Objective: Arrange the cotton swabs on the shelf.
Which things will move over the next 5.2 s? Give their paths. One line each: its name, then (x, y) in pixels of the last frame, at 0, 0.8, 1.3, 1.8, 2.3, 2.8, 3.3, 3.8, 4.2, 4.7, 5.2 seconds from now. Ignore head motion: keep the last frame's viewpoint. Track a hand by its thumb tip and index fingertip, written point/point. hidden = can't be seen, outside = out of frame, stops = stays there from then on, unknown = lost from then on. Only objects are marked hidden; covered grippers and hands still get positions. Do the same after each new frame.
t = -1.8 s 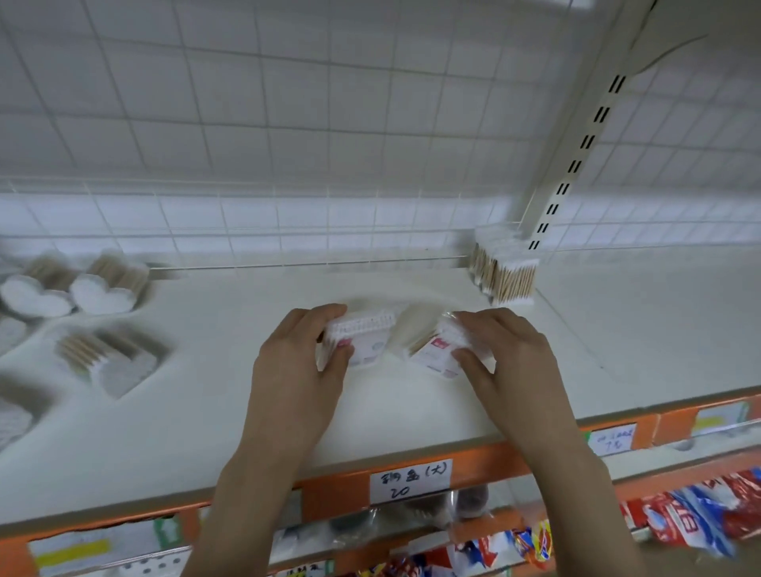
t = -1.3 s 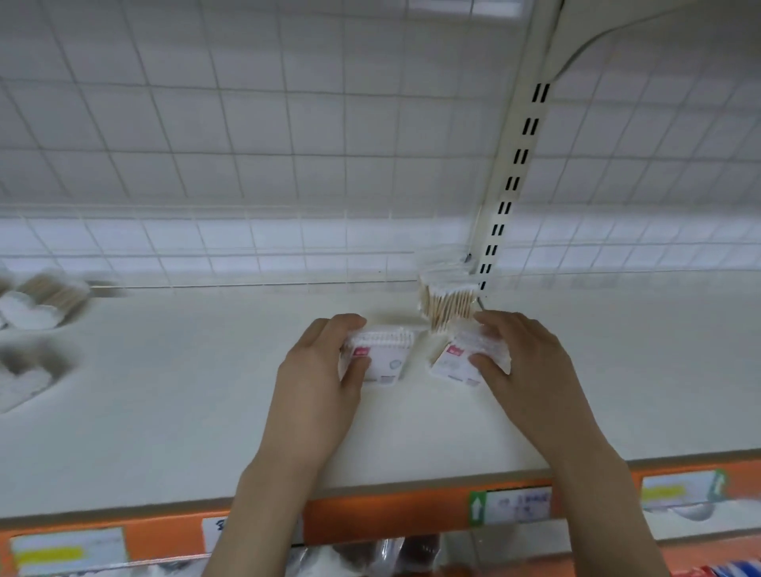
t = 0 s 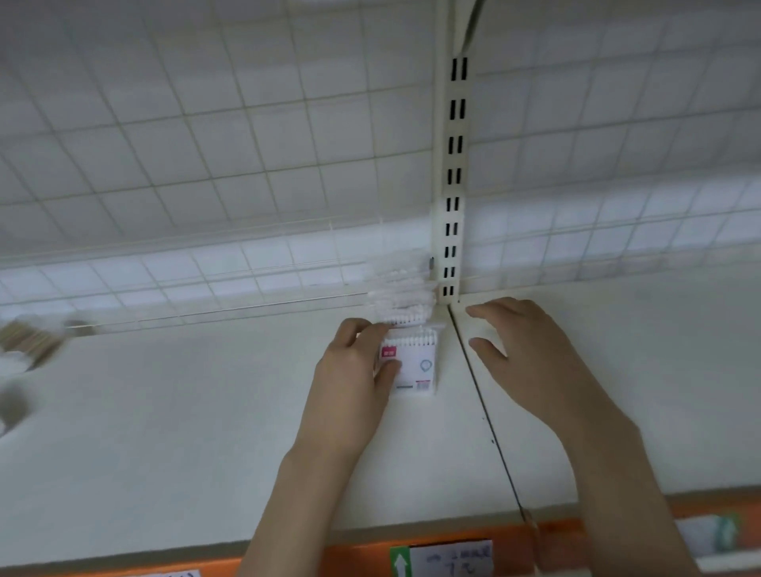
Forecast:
cotton swab bag with pink logo: hidden hidden hidden outside outside outside outside outside outside outside (86, 439)
left hand: (392, 357)/(392, 318) (336, 374)/(323, 324) (13, 484)/(17, 455) outside outside outside outside outside outside outside outside
right hand: (474, 334)/(463, 302) (413, 388)/(412, 351) (145, 440)/(151, 404) outside outside outside outside outside outside outside (89, 437)/(96, 397)

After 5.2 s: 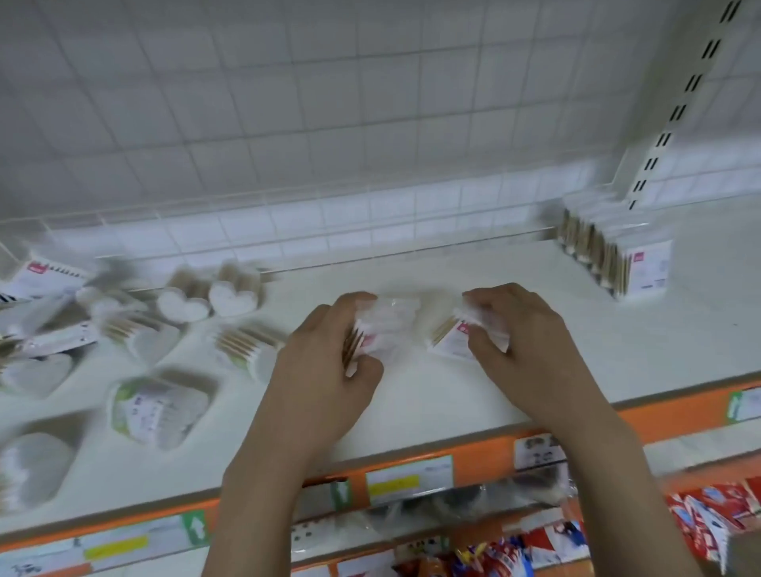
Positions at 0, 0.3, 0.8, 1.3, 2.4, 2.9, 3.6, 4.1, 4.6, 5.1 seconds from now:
cotton swab bag with pink logo: (380, 327) (402, 341) (407, 338) (498, 316) (673, 299) (692, 287) (676, 293) stops
cotton swab bag with pink logo: (466, 333) (484, 337) (479, 339) (576, 314) (665, 272) hidden hidden hidden hidden hidden
left hand: (367, 359)/(384, 298) (392, 365)/(399, 320) (392, 351)/(399, 312) (476, 322)/(481, 278) (650, 301)/(655, 271) (666, 284)/(660, 241) (460, 347)/(434, 314) (163, 438)/(145, 409) (112, 413)/(84, 383) outside
right hand: (473, 330)/(461, 299) (486, 334)/(479, 302) (501, 350)/(473, 312) (596, 321)/(577, 294) (681, 259)/(665, 224) (732, 262)/(711, 241) (504, 317)/(486, 293) (263, 400)/(252, 367) (227, 367)/(217, 341) (70, 350)/(72, 319)

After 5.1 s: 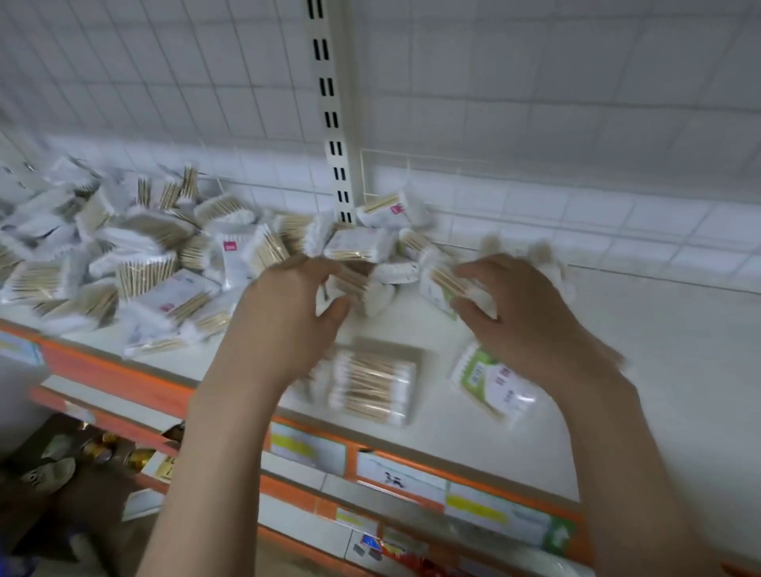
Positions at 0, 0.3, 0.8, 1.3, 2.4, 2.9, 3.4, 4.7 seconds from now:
cotton swab bag with pink logo: (359, 244) (359, 244) (376, 246) (383, 250) (594, 323) outside outside outside
cotton swab bag with pink logo: (391, 212) (391, 212) (393, 213) (393, 212) (745, 331) outside outside outside
left hand: (349, 293)/(341, 264) (345, 236)/(348, 209) (379, 265)/(378, 225) (372, 256)/(401, 229) (564, 340)/(619, 291) outside outside outside
right hand: (453, 297)/(448, 266) (437, 228)/(438, 201) (413, 219)/(420, 196) (406, 210)/(416, 195) (757, 347)/outside outside outside outside

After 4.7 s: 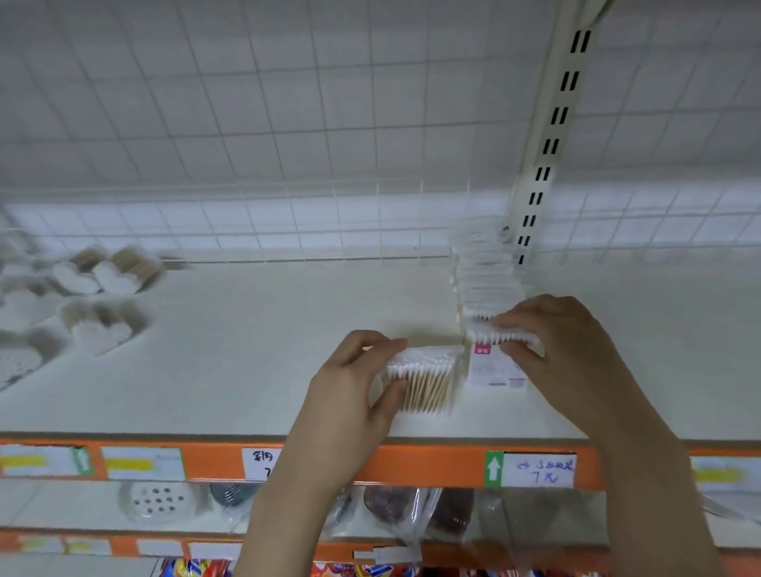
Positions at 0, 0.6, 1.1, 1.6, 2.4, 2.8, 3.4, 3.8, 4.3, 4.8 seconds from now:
cotton swab bag with pink logo: (422, 378) (507, 373) stops
cotton swab bag with pink logo: (497, 353) (509, 332) hidden hidden hidden hidden hidden hidden hidden hidden
left hand: (403, 380)/(411, 342) (483, 372)/(500, 335) (496, 364)/(468, 296) (191, 372)/(187, 359) outside outside outside outside outside outside
right hand: (505, 343)/(492, 323) (565, 351)/(558, 324) (551, 354)/(546, 331) (293, 354)/(290, 335) outside outside outside outside outside outside

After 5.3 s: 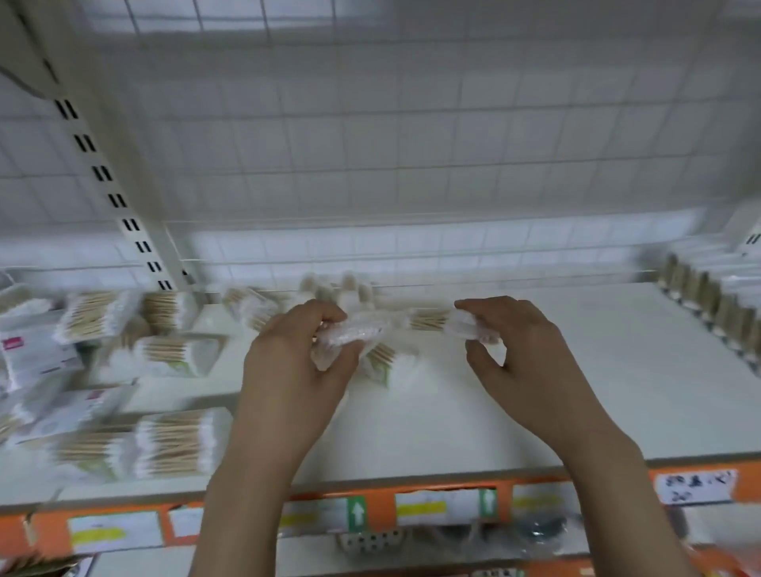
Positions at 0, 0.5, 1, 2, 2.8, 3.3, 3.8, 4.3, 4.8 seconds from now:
cotton swab bag with pink logo: (354, 331) (392, 332) (441, 322) (633, 298) (644, 295) (661, 280) (661, 279) (649, 279) (649, 279)
cotton swab bag with pink logo: (449, 322) (471, 352) (516, 347) (655, 261) (650, 264) (670, 249) (670, 249) hidden hidden
left hand: (355, 345)/(347, 320) (379, 348)/(378, 314) (426, 336)/(426, 304) (628, 294)/(626, 268) (638, 283)/(633, 275) (662, 262)/(646, 256) (657, 259)/(639, 236) (523, 306)/(501, 292) (263, 363)/(250, 344)
right hand: (473, 345)/(453, 306) (502, 374)/(476, 340) (550, 372)/(525, 337) (671, 249)/(646, 237) (653, 248)/(630, 235) (726, 235)/(700, 227) (725, 249)/(699, 240) (560, 289)/(541, 275) (312, 343)/(304, 326)

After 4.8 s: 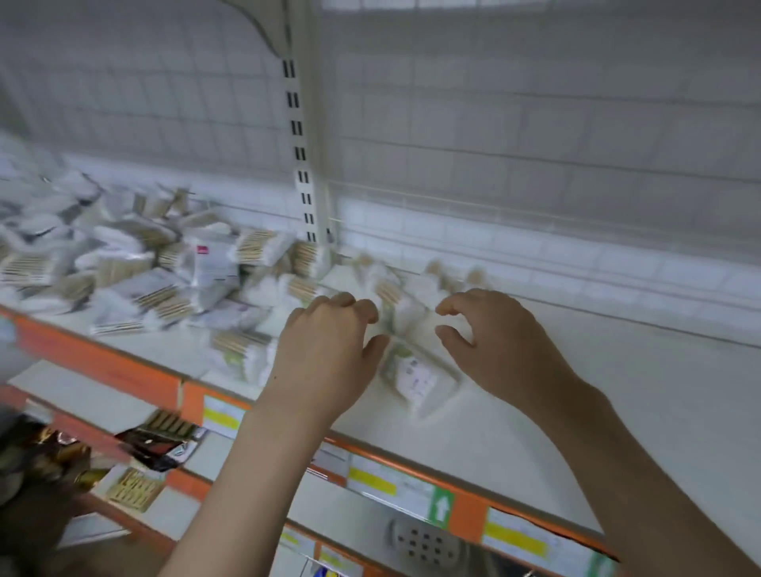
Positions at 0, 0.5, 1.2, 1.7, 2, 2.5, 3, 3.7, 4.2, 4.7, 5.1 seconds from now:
cotton swab bag with pink logo: (181, 306) (181, 306) (175, 297) (192, 295) (194, 295) (248, 250) (474, 324) (652, 381) outside outside outside
cotton swab bag with pink logo: (260, 247) (260, 247) (260, 247) (264, 249) (254, 247) (307, 220) (558, 324) (748, 444) outside outside outside
left hand: (390, 323)/(380, 302) (278, 338)/(270, 320) (158, 311)/(163, 280) (204, 310)/(207, 273) (203, 304)/(205, 282) (232, 263)/(243, 232) (440, 351)/(464, 312) (593, 378)/(634, 349) outside outside outside
right hand: (438, 319)/(433, 302) (347, 337)/(344, 319) (278, 276)/(285, 267) (264, 237)/(302, 244) (256, 243)/(274, 257) (319, 224)/(323, 213) (567, 339)/(574, 316) outside outside outside outside

